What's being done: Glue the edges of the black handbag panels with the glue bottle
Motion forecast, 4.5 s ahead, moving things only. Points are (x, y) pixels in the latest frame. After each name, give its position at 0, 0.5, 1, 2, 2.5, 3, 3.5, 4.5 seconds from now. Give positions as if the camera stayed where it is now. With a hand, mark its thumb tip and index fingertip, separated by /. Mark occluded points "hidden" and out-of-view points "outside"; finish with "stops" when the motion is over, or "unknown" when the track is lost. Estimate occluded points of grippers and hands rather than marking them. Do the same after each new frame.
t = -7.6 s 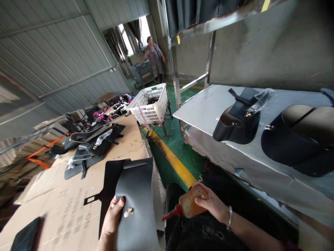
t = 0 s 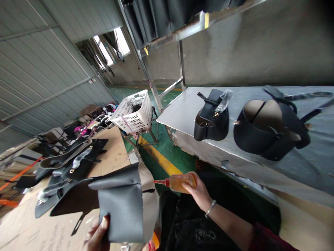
black handbag panel: hidden (118, 198) (119, 197) (120, 193) stops
right hand: (182, 182)/(186, 178) (185, 185)/(188, 180) (184, 183)/(188, 179) (184, 183)/(188, 179) (186, 183)/(190, 178) (186, 184)/(190, 178) (179, 189)/(181, 181) (182, 195)/(183, 186)

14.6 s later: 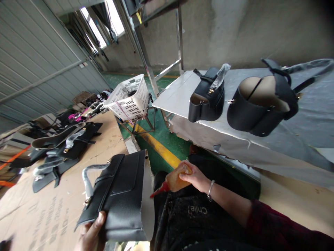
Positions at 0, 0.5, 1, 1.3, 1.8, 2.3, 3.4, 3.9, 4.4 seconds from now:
black handbag panel: (121, 197) (123, 195) (123, 193) (124, 194) (127, 193) (128, 187) (121, 192) (80, 177) (110, 190)
glue bottle with red nozzle: (176, 179) (174, 166) (181, 186) (182, 190) (186, 189) (182, 175) (191, 188) (193, 184) (194, 180)
left hand: (110, 209)/(104, 209) (108, 206)/(108, 206) (109, 208)/(104, 205) (110, 209)/(108, 205) (114, 209)/(113, 202) (115, 203)/(114, 201) (105, 205)/(103, 209) (57, 184)/(60, 182) (91, 205)/(92, 202)
right hand: (178, 175)/(180, 170) (175, 162)/(178, 160) (183, 183)/(183, 177) (184, 187)/(184, 180) (187, 187)/(187, 179) (184, 175)/(186, 167) (195, 179)/(189, 178) unknown

